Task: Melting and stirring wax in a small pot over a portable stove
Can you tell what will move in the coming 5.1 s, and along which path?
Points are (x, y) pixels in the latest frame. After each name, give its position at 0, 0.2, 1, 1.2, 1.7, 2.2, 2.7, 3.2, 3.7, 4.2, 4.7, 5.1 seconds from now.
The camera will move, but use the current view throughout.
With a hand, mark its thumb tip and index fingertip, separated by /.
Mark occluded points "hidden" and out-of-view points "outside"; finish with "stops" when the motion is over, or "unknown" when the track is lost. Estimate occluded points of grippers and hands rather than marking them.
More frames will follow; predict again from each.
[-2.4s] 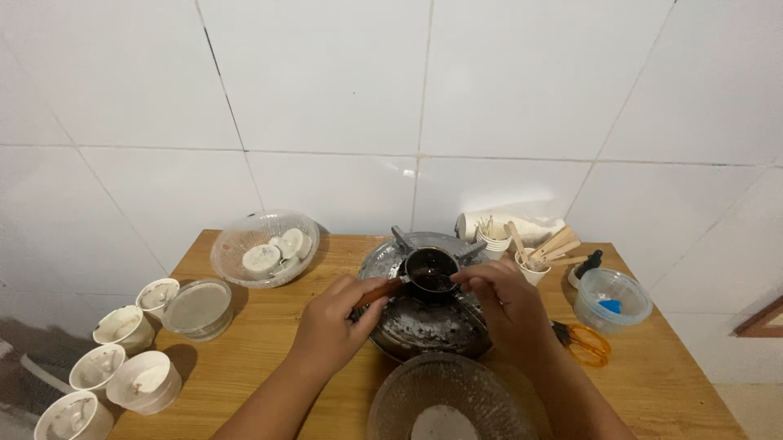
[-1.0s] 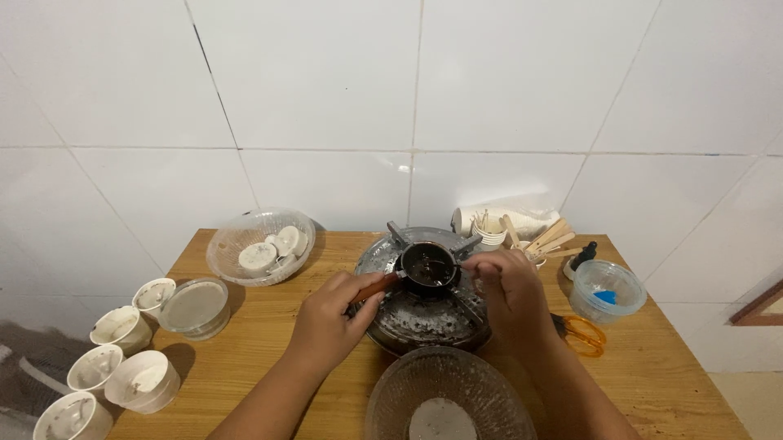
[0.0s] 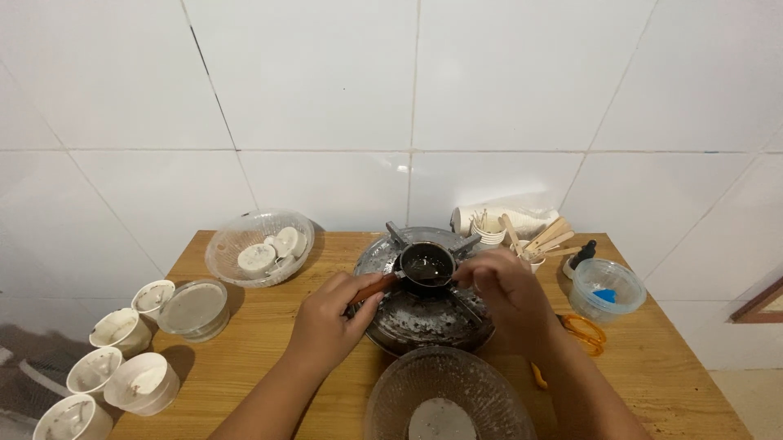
right hand: (478, 268)/(456, 280) (484, 259)/(470, 277) (477, 264)/(454, 265) (481, 262)/(459, 269) (481, 262)/(460, 261) (482, 261)/(464, 269) (480, 265)/(459, 270) (472, 269)/(454, 282) (481, 264)/(458, 269) (481, 269)/(463, 269) (468, 274)/(451, 275) (473, 275)/(455, 271)

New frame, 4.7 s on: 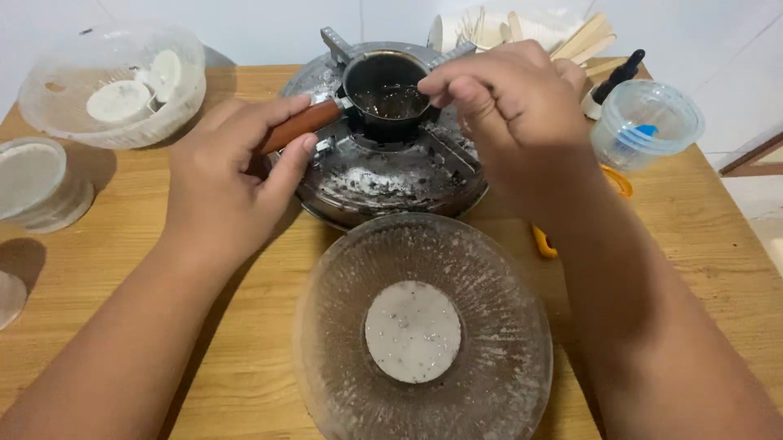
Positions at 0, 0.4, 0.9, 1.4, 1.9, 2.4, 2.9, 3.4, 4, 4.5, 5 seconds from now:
small black pot with wooden handle: (384, 93) (389, 99) (387, 92) (382, 81) (370, 55) (382, 64) (383, 64) (375, 54) (379, 64) (380, 80) (386, 85)
thin metal spoon: (414, 88) (422, 94) (413, 92) (428, 40) (426, 52) (436, 27) (433, 54) (434, 64) (434, 64) (434, 64) (435, 74)
left hand: (307, 136)/(306, 99) (313, 140)/(312, 106) (316, 140)/(312, 102) (304, 136)/(306, 96) (289, 120)/(291, 77) (298, 130)/(299, 85) (302, 130)/(308, 84) (295, 119)/(294, 76) (305, 129)/(301, 84) (308, 133)/(308, 97) (310, 141)/(314, 102)
right hand: (455, 80)/(426, 93) (464, 80)/(433, 83) (457, 77)/(426, 89) (488, 39)/(457, 42) (483, 42)/(463, 26) (495, 38)/(467, 29) (498, 42)/(474, 44) (574, 26)/(554, 93) (528, 50)/(522, 146) (575, 20)/(511, 74) (457, 88)/(455, 64)

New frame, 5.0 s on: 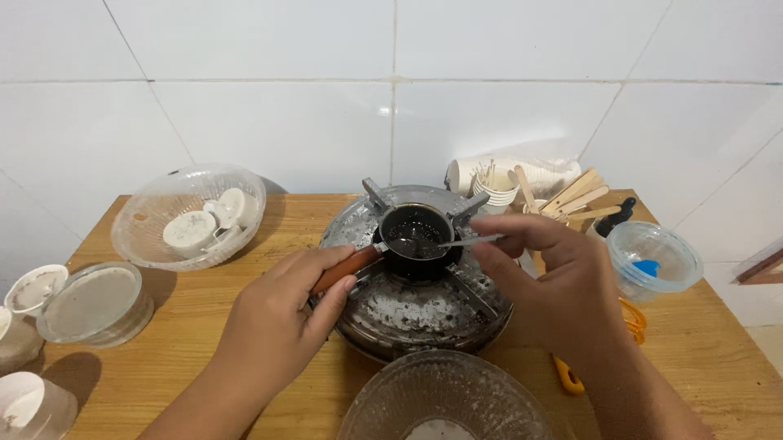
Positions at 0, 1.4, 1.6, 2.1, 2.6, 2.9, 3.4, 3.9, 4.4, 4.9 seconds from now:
thin metal spoon: (458, 242) (460, 222) (464, 216) (463, 227) (465, 245) (459, 240) (459, 233) (463, 233) (465, 237) (467, 244)
left hand: (345, 286)/(350, 251) (336, 280)/(351, 244) (333, 277)/(349, 241) (332, 278)/(348, 243) (332, 277)/(349, 244) (330, 276)/(347, 241) stops
right hand: (476, 246)/(473, 225) (529, 214)/(508, 211) (533, 214)/(512, 209) (512, 226)/(489, 220) (498, 225)/(480, 230) (495, 225)/(474, 228) (513, 219)/(485, 221) (523, 217)/(496, 218) (514, 219)/(490, 221) (504, 226)/(486, 223)

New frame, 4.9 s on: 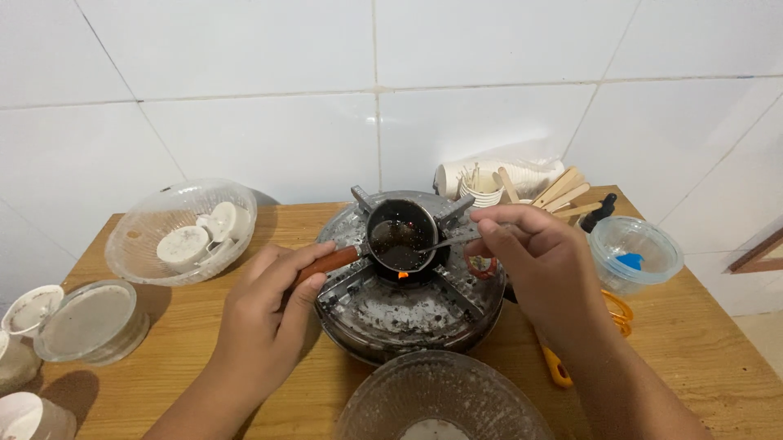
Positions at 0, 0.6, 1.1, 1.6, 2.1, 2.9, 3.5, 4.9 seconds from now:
orange-handled scissors: (617, 313) (617, 313) (571, 302) (569, 299) (568, 306) (649, 233) (558, 240) (461, 302)
right hand: (484, 225)/(467, 223) (602, 309)/(615, 314) (607, 333)/(613, 322) (598, 330)/(605, 317) (591, 328)/(609, 315) (642, 274)/(666, 274) (555, 280)/(610, 281) (471, 306)/(566, 334)

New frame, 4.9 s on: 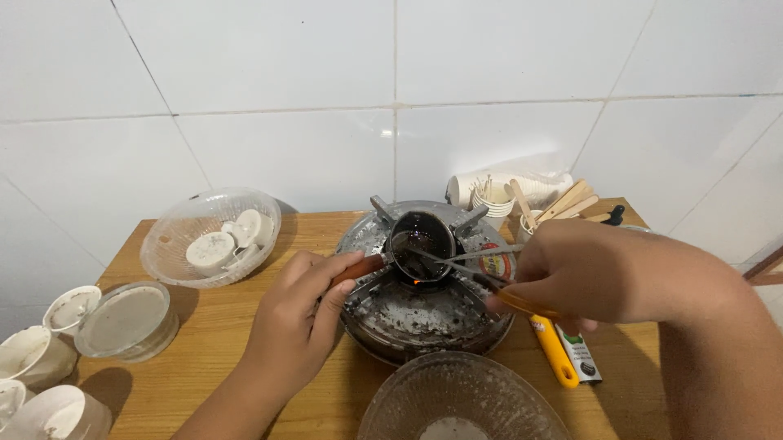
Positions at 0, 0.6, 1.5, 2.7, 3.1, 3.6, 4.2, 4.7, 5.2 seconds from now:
orange-handled scissors: (492, 282) (482, 285) (485, 275) (483, 272) (481, 272) (489, 259) (491, 275) (480, 278) (480, 277)
right hand: (487, 301)/(577, 325) (490, 303)/(557, 325) (474, 290)/(554, 317) (480, 294)/(557, 313) (477, 294)/(557, 313) (489, 277)/(551, 302) (490, 291)/(570, 311) (487, 295)/(557, 305) (485, 295)/(557, 308)

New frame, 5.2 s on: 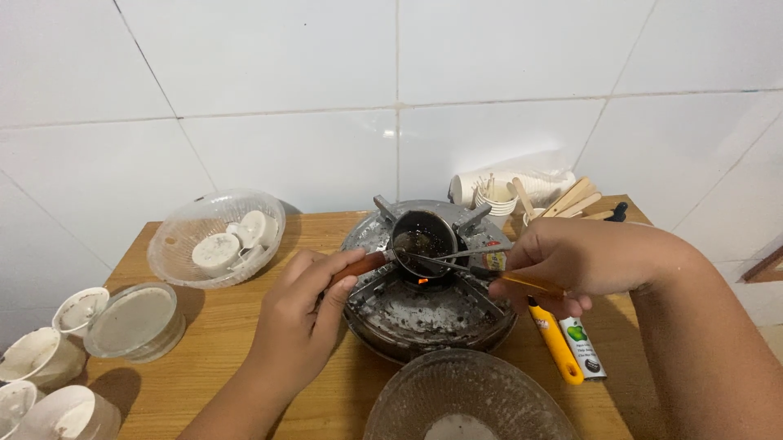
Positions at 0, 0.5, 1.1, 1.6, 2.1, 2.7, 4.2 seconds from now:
orange-handled scissors: (483, 274) (498, 261) (507, 259) (494, 264) (511, 251) (504, 253) (531, 235)
thin candle wick: hidden (415, 248) (426, 239) (418, 246) (426, 230) (424, 229) (429, 209)
right hand: (489, 291)/(560, 304) (506, 282)/(548, 306) (525, 269)/(566, 308) (494, 283)/(566, 296) (518, 266)/(564, 303) (510, 267)/(585, 281) (548, 236)/(619, 286)

